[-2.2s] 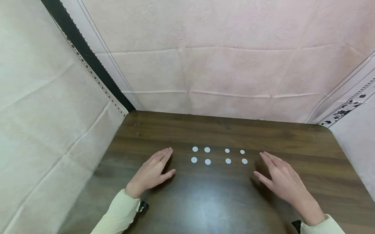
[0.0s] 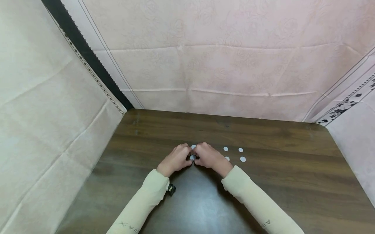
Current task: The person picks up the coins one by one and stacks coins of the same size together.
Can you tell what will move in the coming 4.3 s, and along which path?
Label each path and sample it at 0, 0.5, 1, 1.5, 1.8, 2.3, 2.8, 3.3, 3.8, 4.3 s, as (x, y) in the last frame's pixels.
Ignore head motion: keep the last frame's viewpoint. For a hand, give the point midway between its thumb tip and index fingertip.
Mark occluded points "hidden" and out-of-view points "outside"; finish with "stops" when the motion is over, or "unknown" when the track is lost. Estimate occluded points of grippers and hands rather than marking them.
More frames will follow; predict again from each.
large silver coin: (193, 158) (191, 160) (189, 168) (188, 172) stops
large silver coin: (207, 160) (207, 160) (207, 160) (207, 160) (207, 160) (207, 160) (206, 159) (205, 159) (201, 159) (198, 163)
left hand: (191, 159) (190, 162) (188, 170) (186, 173) stops
right hand: (195, 160) (195, 163) (193, 171) (192, 174) (196, 167) (204, 162) (206, 162) (207, 161) (203, 160) (199, 164)

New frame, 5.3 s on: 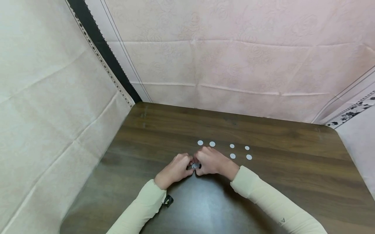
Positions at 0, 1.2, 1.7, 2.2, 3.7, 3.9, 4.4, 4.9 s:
right hand: (198, 168) (198, 169) (198, 169) (198, 169) (210, 147) (212, 144) (211, 145) (213, 147)

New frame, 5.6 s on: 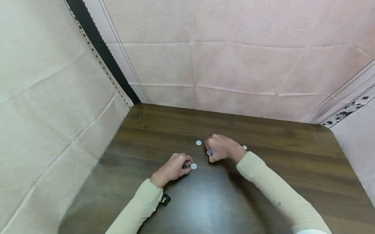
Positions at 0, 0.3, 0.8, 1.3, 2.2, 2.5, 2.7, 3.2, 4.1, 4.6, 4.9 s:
large silver coin: (210, 153) (209, 159) (208, 166) stops
left hand: (191, 167) (191, 167) (191, 167) (189, 165) (195, 144) (197, 142) (198, 143) (198, 145) (197, 145) stops
right hand: (210, 154) (210, 160) (209, 167) stops

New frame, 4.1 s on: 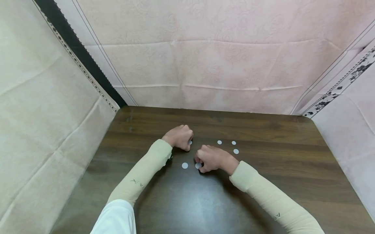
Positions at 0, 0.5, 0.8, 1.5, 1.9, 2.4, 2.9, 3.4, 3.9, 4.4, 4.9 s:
large silver coin: (190, 142) (189, 144) (189, 146) (187, 151) (189, 157) (193, 162) (197, 164) stops
left hand: (186, 144) (186, 145) (186, 147) (185, 153) (185, 158) (190, 165) (193, 166) stops

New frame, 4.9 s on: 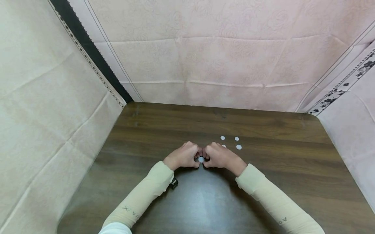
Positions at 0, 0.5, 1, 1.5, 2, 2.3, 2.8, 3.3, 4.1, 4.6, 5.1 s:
medium silver coin: (224, 146) (224, 146) (224, 146) (224, 146) (222, 147) (221, 148) (219, 150) (216, 157) stops
left hand: (196, 161) (198, 161) (198, 161) (198, 161) (197, 161) (196, 161) (197, 161) (197, 161) (197, 161) (201, 159) (207, 161)
right hand: (206, 162) (214, 156) (226, 150) (226, 149) (225, 147) (224, 149) (223, 151) (220, 157) (218, 160) stops

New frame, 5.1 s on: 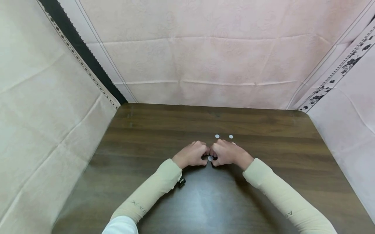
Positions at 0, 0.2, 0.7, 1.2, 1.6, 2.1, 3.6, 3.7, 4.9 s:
medium silver coin: (233, 144) (233, 144) (233, 144) (233, 144) (233, 144) (233, 145) (226, 149) (225, 151) (212, 157)
right hand: (215, 160) (214, 161) (214, 159) (228, 151) (232, 147) (234, 146) (229, 150) (228, 151) (215, 160)

